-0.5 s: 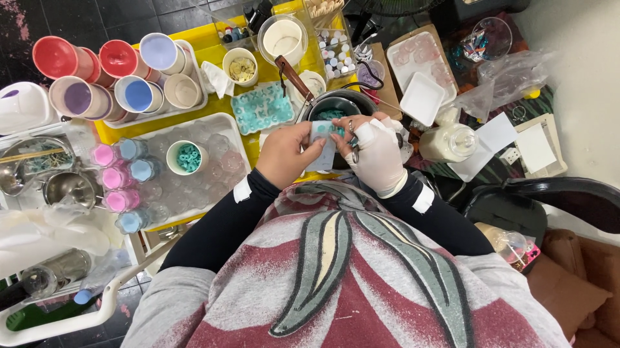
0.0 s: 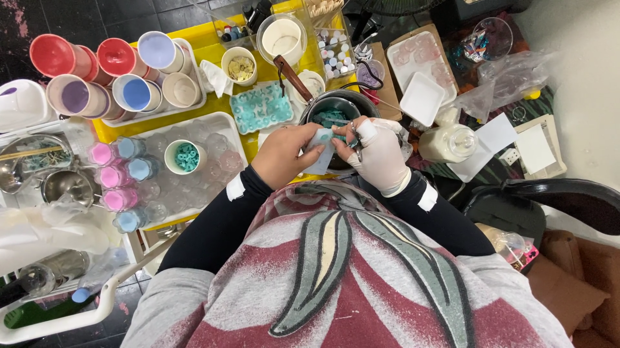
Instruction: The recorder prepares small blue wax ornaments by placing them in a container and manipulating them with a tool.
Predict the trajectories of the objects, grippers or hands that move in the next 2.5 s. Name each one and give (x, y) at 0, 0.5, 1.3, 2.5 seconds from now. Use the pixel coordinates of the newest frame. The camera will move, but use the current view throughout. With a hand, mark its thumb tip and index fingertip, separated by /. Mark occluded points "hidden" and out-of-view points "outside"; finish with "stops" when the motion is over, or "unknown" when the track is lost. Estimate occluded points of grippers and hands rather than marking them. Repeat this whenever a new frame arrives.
small translucent silicone mold: (320, 151) (318, 152) (315, 149) (278, 152)
small metal scissors: (355, 143) (354, 141) (361, 136) (380, 122)
small blue wax ornament: hidden hidden (335, 131) (354, 124)
left hand: (322, 149)/(319, 139) (320, 150)/(317, 140) (316, 145)/(315, 139) (276, 158)/(266, 146)
right hand: (334, 141)/(351, 140) (332, 140)/(348, 136) (340, 134)/(359, 133) (368, 122)/(384, 118)

